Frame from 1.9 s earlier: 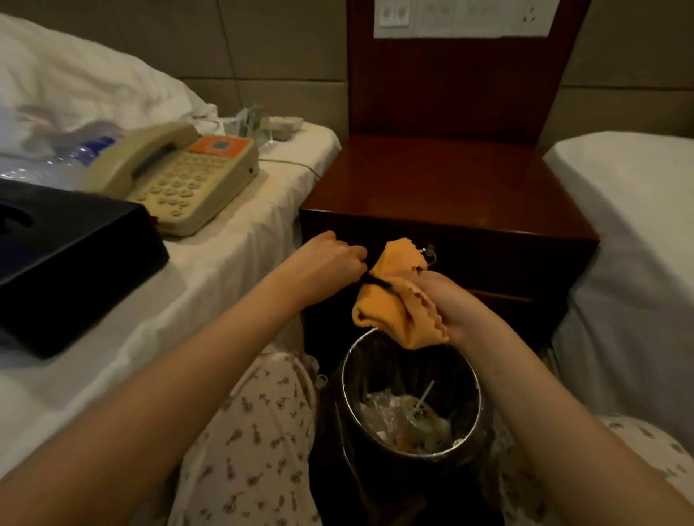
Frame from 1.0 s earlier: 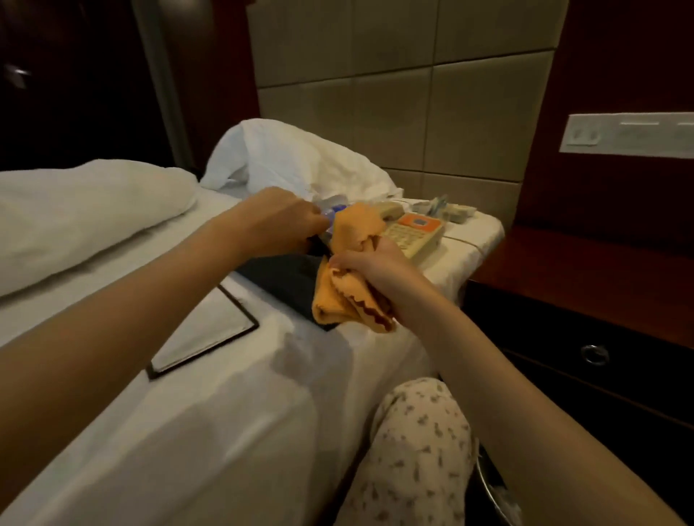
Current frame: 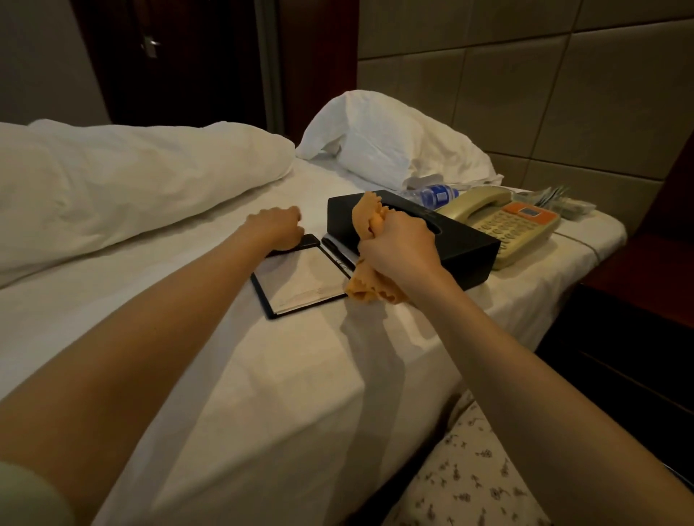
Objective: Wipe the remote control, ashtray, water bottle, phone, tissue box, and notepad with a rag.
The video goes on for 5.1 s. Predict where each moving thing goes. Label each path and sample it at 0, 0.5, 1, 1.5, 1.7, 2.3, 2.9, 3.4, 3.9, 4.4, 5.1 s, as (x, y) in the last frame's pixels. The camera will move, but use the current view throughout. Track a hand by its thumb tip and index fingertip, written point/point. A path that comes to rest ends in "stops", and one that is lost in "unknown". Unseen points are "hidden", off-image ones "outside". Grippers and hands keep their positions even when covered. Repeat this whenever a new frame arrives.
orange cleaning cloth: (367, 266) (355, 282) (471, 232) outside outside outside outside outside outside outside outside
notepad in black holder: (301, 278) (298, 275) (406, 257) (613, 347) (685, 386) (688, 487) outside (681, 498) (649, 490) (667, 462) (641, 436)
left hand: (300, 229)/(294, 218) (281, 226)/(263, 243) (394, 187)/(377, 204) (642, 251)/(599, 247) (689, 264)/(625, 268) outside outside outside/(686, 455) outside/(681, 454) (665, 399)/(675, 413) (625, 386)/(632, 390)
right hand: (362, 236)/(376, 246) (340, 261)/(354, 270) (448, 205)/(449, 211) (653, 312)/(660, 314) outside outside outside outside outside outside outside

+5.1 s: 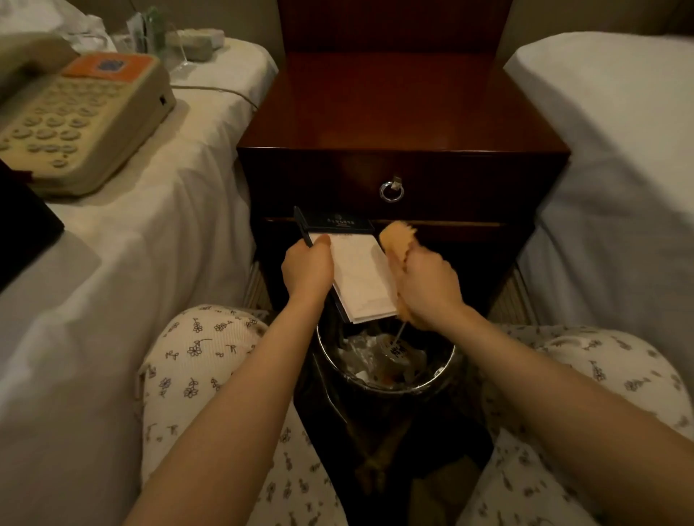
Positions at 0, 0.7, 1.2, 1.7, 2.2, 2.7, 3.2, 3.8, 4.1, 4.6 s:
orange cleaning cloth: (398, 247) (417, 282) (393, 271) (364, 258) (358, 274) (371, 285) (396, 268) (413, 304) (394, 284) (386, 333)
notepad in black holder: (354, 269) (389, 305) (367, 303) (346, 300) (325, 281) (334, 289) (361, 299) (366, 308) (357, 313) (343, 310)
left hand: (323, 238)/(329, 238) (405, 237)/(398, 276) unknown
right hand: (391, 250)/(400, 244) (397, 240)/(385, 247) unknown

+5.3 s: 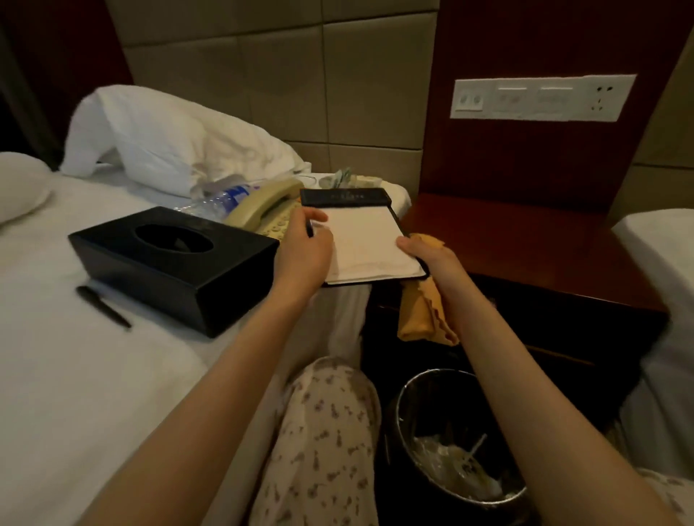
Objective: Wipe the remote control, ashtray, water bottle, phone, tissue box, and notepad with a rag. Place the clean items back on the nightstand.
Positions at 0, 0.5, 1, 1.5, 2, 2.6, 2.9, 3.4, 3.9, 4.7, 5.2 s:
orange cleaning cloth: (423, 304) (232, 297) (149, 360) (148, 317) (308, 296) (424, 370) (461, 370) (465, 377) (471, 367) (466, 376) (463, 373)
notepad in black holder: (360, 239) (122, 232) (49, 340) (71, 341) (72, 357) (72, 357) hidden hidden hidden hidden hidden
left hand: (319, 228)/(328, 218) (18, 240)/(15, 210) outside outside (267, 255)/(248, 244) (428, 331)/(432, 337) (437, 331)/(451, 338) (416, 338)/(411, 321) (414, 358)/(440, 358) (481, 343)/(476, 333) (473, 334)/(472, 315)
right hand: (393, 239)/(397, 244) (175, 213)/(187, 240) (97, 315)/(104, 313) (122, 253)/(123, 285) (297, 235)/(285, 239) (412, 346)/(404, 311) (463, 357)/(468, 319) (486, 360)/(491, 339) (511, 345)/(495, 318) (479, 343)/(485, 313) (487, 332)/(492, 324)

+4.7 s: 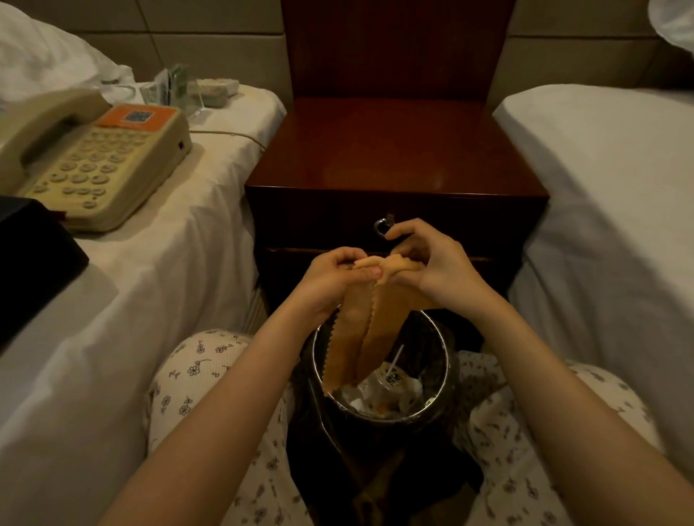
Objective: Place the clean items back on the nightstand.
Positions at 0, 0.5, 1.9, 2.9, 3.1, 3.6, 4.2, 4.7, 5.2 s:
orange cleaning cloth: (372, 314) (369, 311) (376, 288) (394, 253) (402, 254) (474, 231) (619, 153) (667, 107) outside
left hand: (383, 273)/(376, 262) (373, 264)/(370, 242) (373, 251)/(376, 236) (319, 217)/(345, 223) (374, 215)/(378, 235) (435, 179)/(442, 216) (589, 124)/(585, 111) (673, 57)/(656, 29) (669, 139)/(629, 107)
right hand: (380, 274)/(381, 238) (387, 259)/(390, 251) (387, 237)/(419, 199) (408, 224)/(397, 210) (416, 219)/(404, 206) (476, 190)/(461, 168) (640, 100)/(641, 68) (685, 92)/(650, 121) outside

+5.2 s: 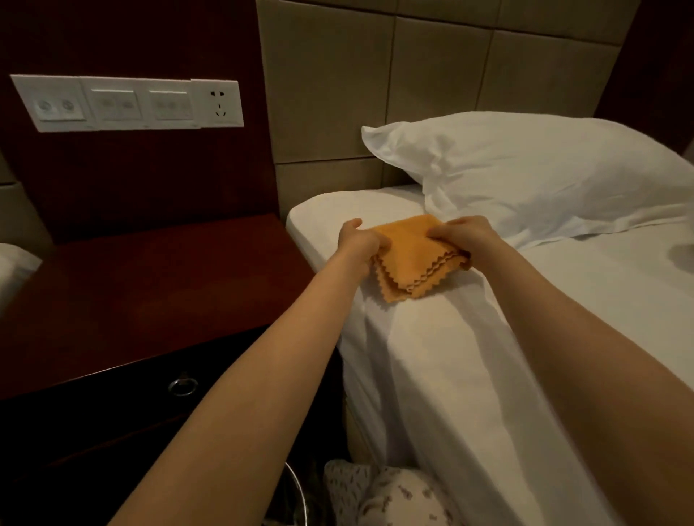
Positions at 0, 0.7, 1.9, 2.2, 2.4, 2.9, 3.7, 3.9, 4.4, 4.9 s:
beige corded telephone: outside outside outside outside outside outside (70, 286) (96, 270) (112, 245) (109, 246)
left hand: (390, 247)/(363, 222) (224, 280)/(221, 259) outside outside outside outside outside outside/(10, 309) (21, 262)/(40, 267) (22, 265)/(42, 277)
right hand: (424, 232)/(447, 229) (285, 257)/(283, 249) outside outside outside outside (110, 277)/(114, 279) (131, 263)/(132, 267) (147, 234)/(148, 238) (150, 234)/(153, 238)

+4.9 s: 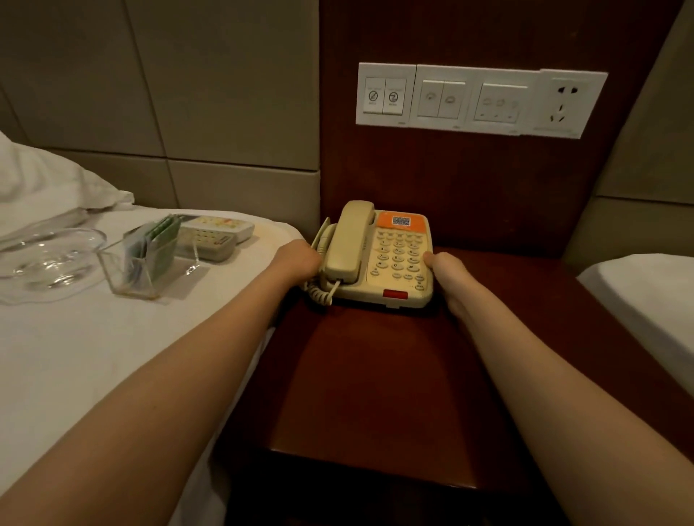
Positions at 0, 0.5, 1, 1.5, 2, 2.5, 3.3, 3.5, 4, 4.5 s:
black tissue box: hidden hidden hidden hidden hidden outside (599, 453) (610, 423) (555, 351) (503, 282)
left hand: (306, 257)/(315, 272) (254, 285)/(264, 293) outside unknown
right hand: (424, 256)/(418, 259) (418, 261)/(427, 261) (165, 363)/(178, 364) unknown

